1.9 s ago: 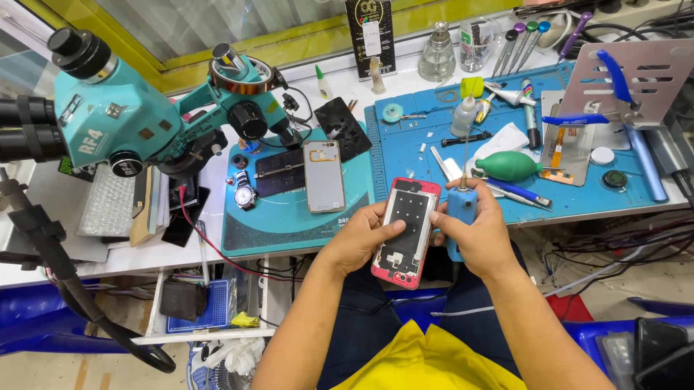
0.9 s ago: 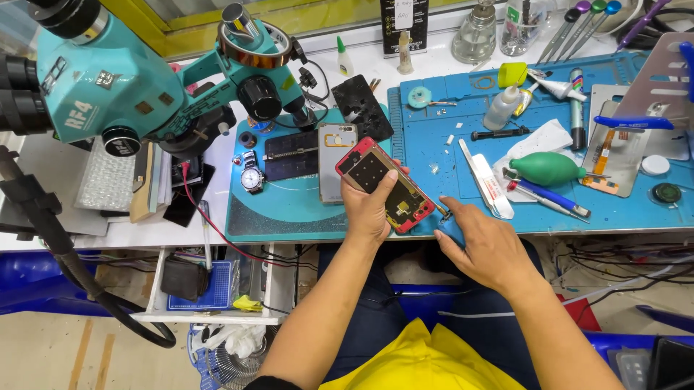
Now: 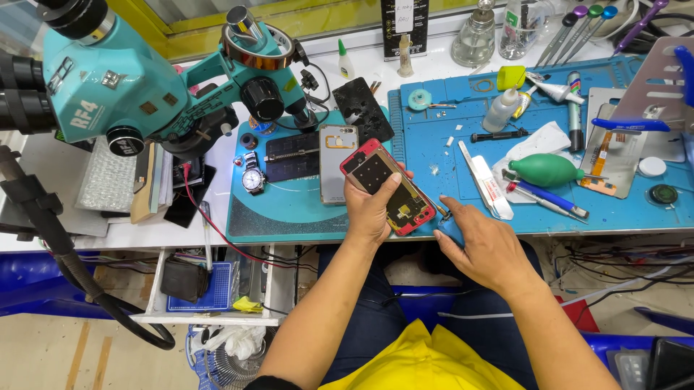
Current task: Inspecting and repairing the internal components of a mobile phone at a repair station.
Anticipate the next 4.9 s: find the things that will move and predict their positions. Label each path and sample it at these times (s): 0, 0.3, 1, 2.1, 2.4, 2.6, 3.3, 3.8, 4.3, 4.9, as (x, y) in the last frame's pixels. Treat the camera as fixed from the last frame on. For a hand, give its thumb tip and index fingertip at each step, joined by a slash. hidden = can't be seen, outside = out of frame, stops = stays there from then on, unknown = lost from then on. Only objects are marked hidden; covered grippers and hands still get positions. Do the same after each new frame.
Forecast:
red phone frame: (387, 187) (388, 187) (391, 188) (395, 190) (396, 191) (396, 191) (396, 192) (398, 195) stops
left hand: (402, 176)/(377, 158) (406, 176)/(381, 158) (408, 178)/(384, 159) (414, 183)/(391, 161) (415, 183)/(393, 161) (416, 182)/(394, 160) (416, 184)/(394, 160) (419, 191)/(399, 165) (424, 191)/(404, 166) (429, 198)/(408, 171)

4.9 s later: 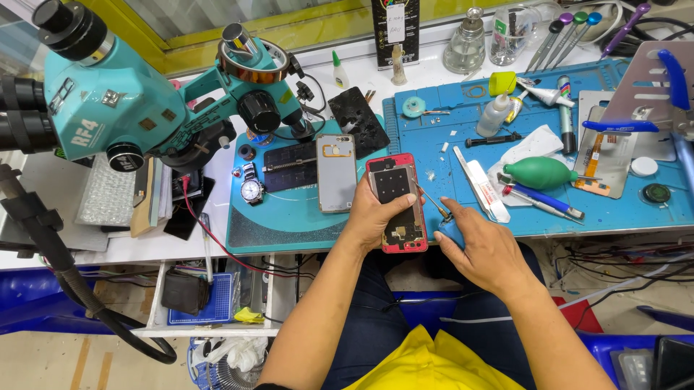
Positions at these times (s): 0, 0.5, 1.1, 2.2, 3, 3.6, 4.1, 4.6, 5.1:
left hand: (426, 204)/(404, 178) (427, 205)/(406, 179) (424, 196)/(404, 176) (421, 191)/(403, 174) (426, 195)/(407, 177) (425, 192)/(403, 174) (423, 191)/(401, 173) (430, 190)/(406, 173) (431, 196)/(409, 177)

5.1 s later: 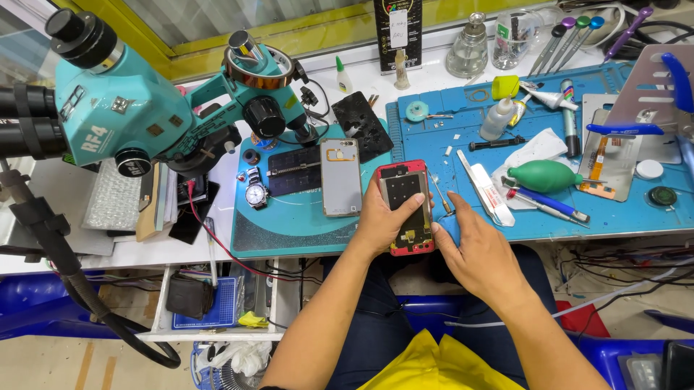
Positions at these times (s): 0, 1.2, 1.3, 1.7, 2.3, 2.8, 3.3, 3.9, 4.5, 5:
red phone frame: (407, 208) (410, 211) (410, 210) (410, 211) (405, 211) (406, 213) (408, 214) (410, 214) (454, 212) (412, 229)
blue rotary glue remover tool: (451, 230) (459, 229) (459, 231) (459, 237) (457, 231) (459, 230) (460, 230) (475, 221) (499, 228) (464, 247)
left hand: (434, 200)/(413, 181) (437, 204)/(417, 182) (436, 204)/(418, 182) (436, 204)/(417, 183) (428, 202)/(411, 181) (433, 208)/(414, 179) (434, 207)/(416, 182) (429, 200)/(416, 181) (380, 179)/(405, 197) (425, 240)/(383, 171)
right hand: (435, 225)/(450, 193) (444, 229)/(459, 195) (446, 229)/(459, 197) (442, 236)/(456, 206) (443, 231)/(454, 194) (443, 229)/(452, 190) (446, 229)/(454, 190) (441, 224)/(463, 185) (477, 207)/(491, 195) (436, 225)/(457, 217)

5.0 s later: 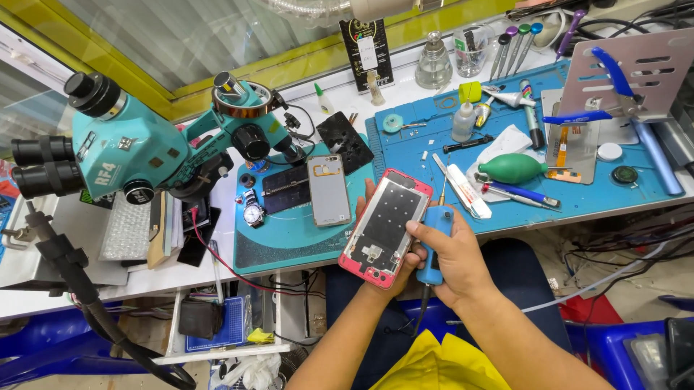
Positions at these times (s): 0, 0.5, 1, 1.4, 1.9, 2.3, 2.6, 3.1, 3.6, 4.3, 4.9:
red phone frame: (386, 229) (340, 208) (350, 189) (355, 188) (367, 190) (372, 192) (369, 192) (379, 192) (380, 194) (387, 196) (389, 200)
blue rotary glue remover tool: (435, 241) (409, 249) (448, 222) (443, 232) (438, 232) (437, 232) (437, 231) (437, 227) (434, 226) (442, 219) (443, 224)
left hand: (395, 237)/(356, 180) (313, 240)/(348, 179) (334, 191)/(368, 167) (375, 188)/(370, 165) (389, 194)/(386, 171) (394, 196)/(394, 174) (394, 194)/(392, 174) (405, 195)/(402, 174) (409, 197)/(406, 178) (395, 195)/(406, 179) (370, 181)/(410, 185)
right hand: (407, 223)/(426, 214) (410, 262)/(400, 195) (424, 217)/(443, 170) (426, 233)/(429, 199) (421, 234)/(424, 197) (421, 233)/(427, 195) (420, 232)/(427, 195) (419, 233)/(429, 196) (413, 228)/(426, 194) (422, 216)/(438, 179) (424, 220)/(434, 183)

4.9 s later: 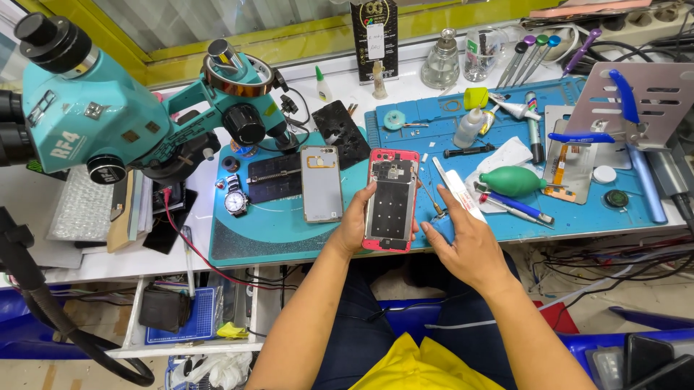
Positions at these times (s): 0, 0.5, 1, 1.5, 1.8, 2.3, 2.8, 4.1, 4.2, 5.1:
red phone frame: (390, 200) (362, 183) (372, 260) (316, 270) (310, 266) (325, 263) (361, 249) (374, 257) (381, 259) (399, 253)
blue rotary glue remover tool: (444, 230) (469, 233) (400, 232) (348, 238) (343, 233) (349, 229) (373, 209) (416, 220) (428, 223) (467, 224)
green rubber air blower: (511, 181) (511, 181) (511, 181) (530, 153) (423, 216) (506, 175) (522, 190) stops
left hand: (373, 178)/(414, 186) (321, 172)/(393, 163) (347, 248)/(393, 242) (296, 274)/(330, 238) (276, 270)/(337, 241) (325, 271)/(344, 242) (386, 262)/(369, 220) (368, 238)/(396, 223) (370, 237)/(407, 229) (377, 237)/(426, 231)
right hand: (425, 224)/(438, 186) (450, 231)/(475, 191) (422, 253)/(410, 231) (520, 167)/(533, 135) (482, 181)/(407, 205) (497, 163)/(501, 169) (601, 161)/(688, 119) (419, 223)/(405, 191) (430, 211)/(406, 194) (439, 199)/(480, 166)

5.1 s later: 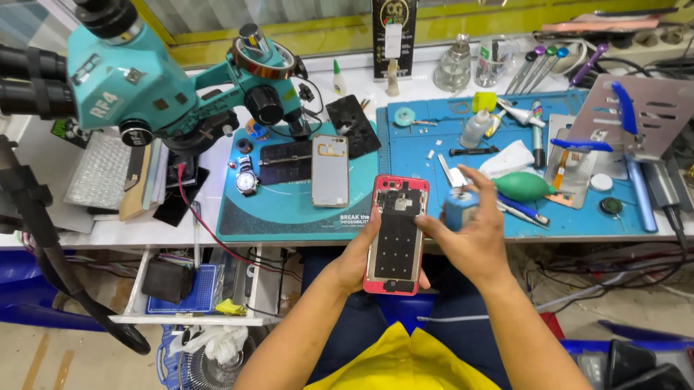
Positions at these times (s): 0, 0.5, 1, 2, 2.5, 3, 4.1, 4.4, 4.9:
red phone frame: (396, 235) (381, 223) (287, 273) (314, 253) (406, 218) (481, 233) (499, 220) (493, 217) (435, 206)
blue rotary glue remover tool: (461, 211) (450, 226) (404, 246) (323, 225) (287, 216) stops
green rubber air blower: (522, 186) (522, 186) (522, 186) (522, 186) (524, 162) (541, 183) (577, 190) (549, 203) (529, 172)
left hand: (375, 219)/(422, 217) (333, 203)/(415, 204) (236, 282)/(324, 248) (292, 231)/(332, 198) (418, 205)/(420, 198) (496, 228)/(489, 221) (483, 191)/(501, 189) (484, 196)/(495, 198) (423, 187)/(438, 195)
right hand: (436, 185)/(476, 157) (461, 204)/(454, 184) (402, 239)/(389, 206) (377, 276)/(360, 219) (514, 171)/(518, 152) (689, 166)/(538, 170) outside/(580, 179) (672, 166)/(539, 193) (567, 130)/(532, 161)

